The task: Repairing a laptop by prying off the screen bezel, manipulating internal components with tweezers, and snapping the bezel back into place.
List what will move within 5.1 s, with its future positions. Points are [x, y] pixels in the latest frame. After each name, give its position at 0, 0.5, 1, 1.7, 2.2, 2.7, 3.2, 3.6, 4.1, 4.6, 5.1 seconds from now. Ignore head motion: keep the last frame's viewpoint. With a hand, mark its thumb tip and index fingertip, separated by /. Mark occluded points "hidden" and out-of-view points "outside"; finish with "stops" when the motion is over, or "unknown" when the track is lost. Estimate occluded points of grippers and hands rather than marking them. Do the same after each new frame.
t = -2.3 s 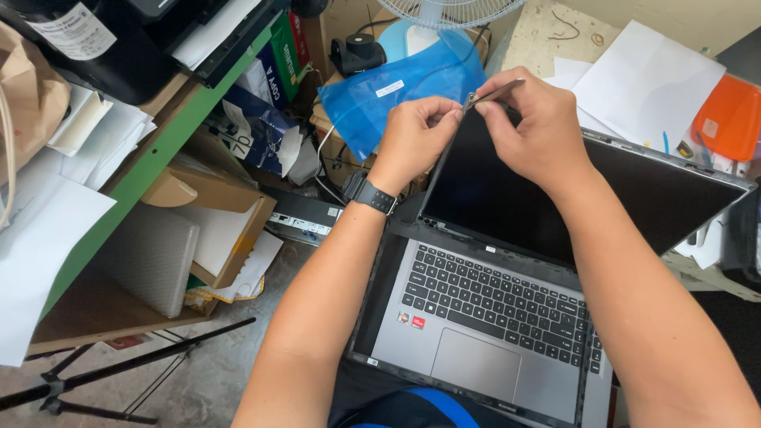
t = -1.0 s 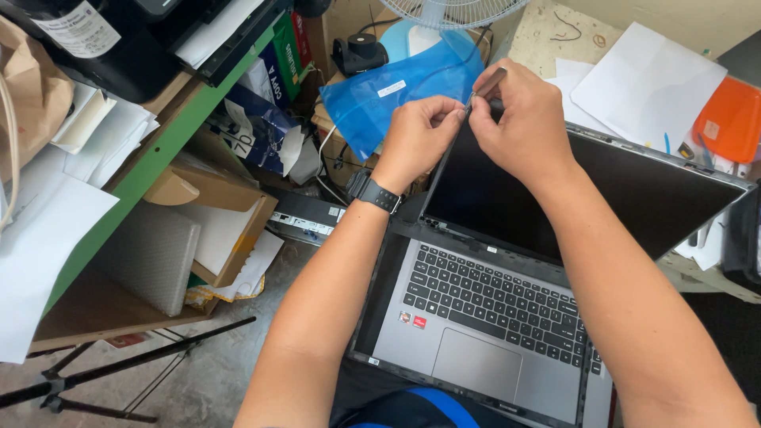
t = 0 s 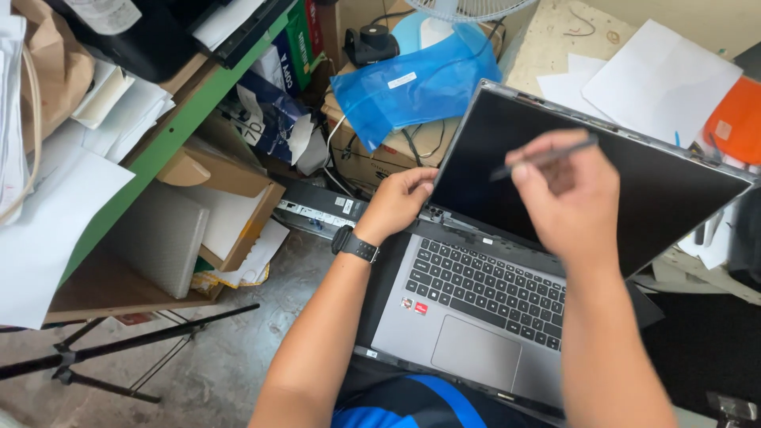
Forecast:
metal tweezers: [545, 156] hidden hidden [555, 243] [536, 224] [526, 228] [524, 226] [463, 209] [452, 214] stops
left hand: [431, 184]/[441, 172] [437, 160]/[450, 143] [435, 155]/[454, 131] [434, 164]/[448, 159] [427, 195]/[429, 191] [431, 191]/[433, 185] [425, 195]/[427, 190] stops

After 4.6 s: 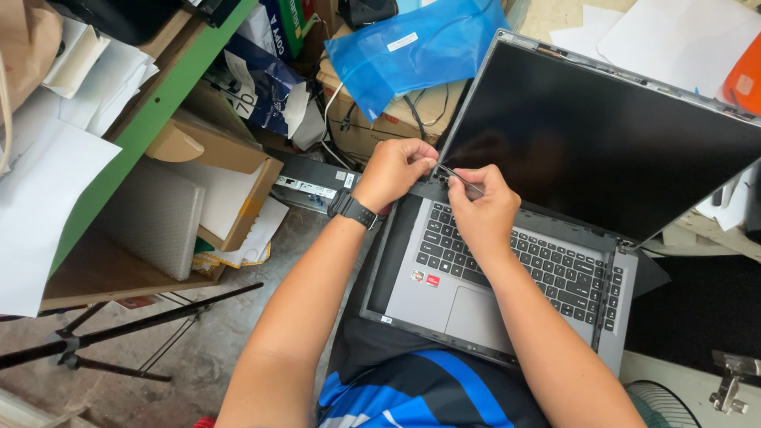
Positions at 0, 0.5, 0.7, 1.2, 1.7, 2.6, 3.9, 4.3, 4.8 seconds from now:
metal tweezers: [461, 181] [464, 179] [465, 179] [465, 176] [476, 176] [460, 73] [435, 124] [437, 122] [436, 103]
left hand: [432, 165]/[437, 160] [431, 164]/[438, 159] [431, 164]/[437, 159] [438, 158]/[442, 152] [439, 157]/[443, 153] [442, 158]/[441, 156] [439, 149]/[446, 144] [442, 136]/[447, 131] [444, 135]/[448, 128]
right hand: [454, 177]/[461, 177] [459, 177]/[464, 175] [460, 177]/[465, 176] [461, 176]/[466, 174] [470, 174]/[478, 173] [465, 91]/[462, 73] [456, 119]/[467, 112] [455, 125]/[465, 113] [453, 114]/[449, 98]

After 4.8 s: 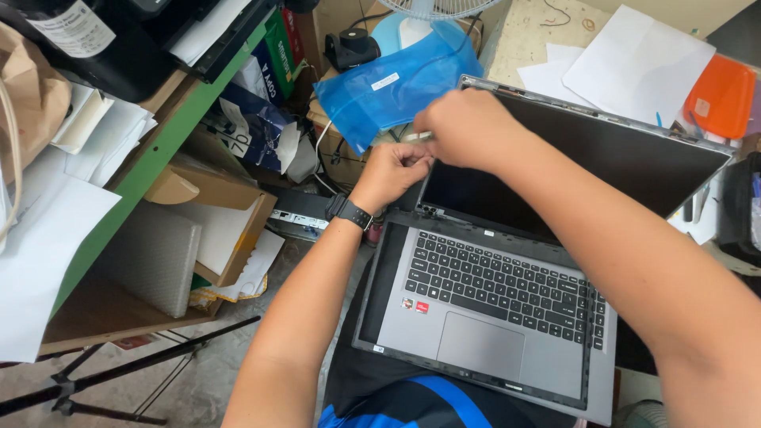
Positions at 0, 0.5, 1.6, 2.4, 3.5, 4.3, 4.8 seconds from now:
metal tweezers: [419, 136] [550, 170] [531, 238] [489, 240] [482, 244] [482, 245] [443, 220]
left hand: [429, 163]/[432, 157] [430, 159]/[437, 151] [438, 133]/[440, 126] [422, 184]/[425, 175] [419, 190]/[426, 179] [422, 189]/[426, 181] [424, 189]/[425, 186]
right hand: [434, 145]/[431, 131] [514, 170]/[512, 162] [506, 237]/[502, 229] [467, 241]/[464, 235] [461, 244]/[458, 238] [460, 246]/[458, 241] [451, 230]/[447, 210]

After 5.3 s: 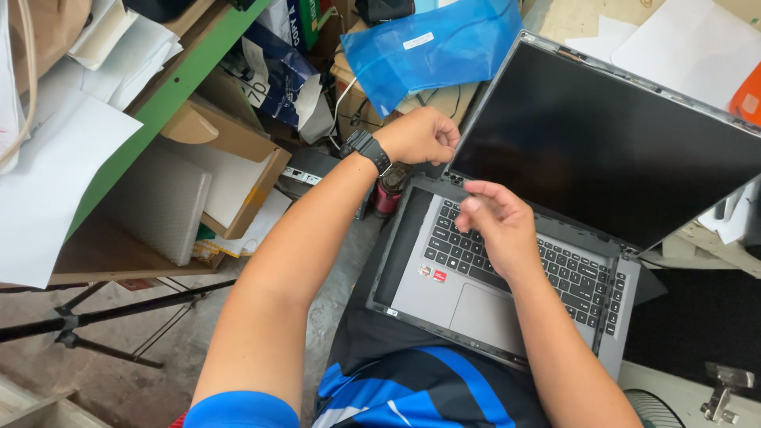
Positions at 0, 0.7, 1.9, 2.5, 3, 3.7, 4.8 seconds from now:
metal tweezers: [469, 190] [470, 187] [471, 185] [471, 183] [470, 181] [470, 181] [498, 191]
right hand: [471, 204]/[469, 182] [459, 182]/[468, 185] [460, 177]/[467, 180] [460, 178]/[467, 181] [460, 175]/[464, 178] [461, 176]/[465, 178] [485, 188]/[493, 189]

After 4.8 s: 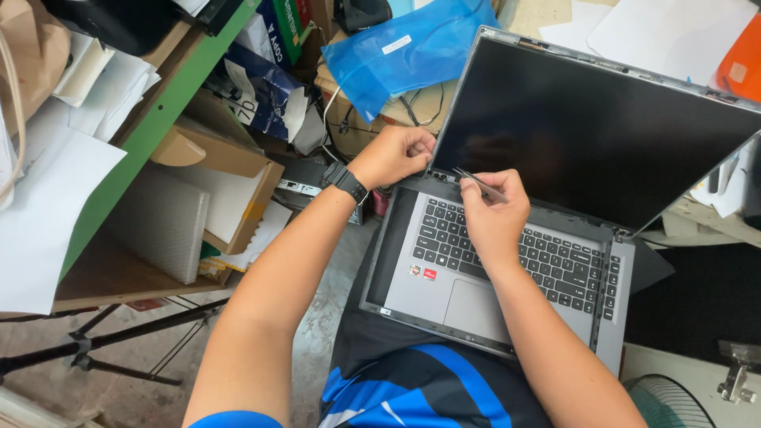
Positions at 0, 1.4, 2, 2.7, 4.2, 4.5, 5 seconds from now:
metal tweezers: [482, 184] [479, 187] [479, 187] [480, 187] [550, 184] [628, 210] [697, 258]
open silver laptop: [528, 209] [530, 210] [530, 211] [532, 210] [541, 214] stops
left hand: [427, 159]/[435, 153] [423, 162]/[432, 156] [425, 165]/[432, 159] [424, 162]/[429, 158] [431, 137]/[431, 123] [416, 174]/[421, 157] [422, 200]/[430, 190]
right hand: [468, 182]/[476, 183] [465, 182]/[474, 182] [465, 183]/[475, 182] [466, 183]/[475, 182] [533, 197]/[538, 189] [615, 228]/[620, 213] [684, 270]/[686, 258]

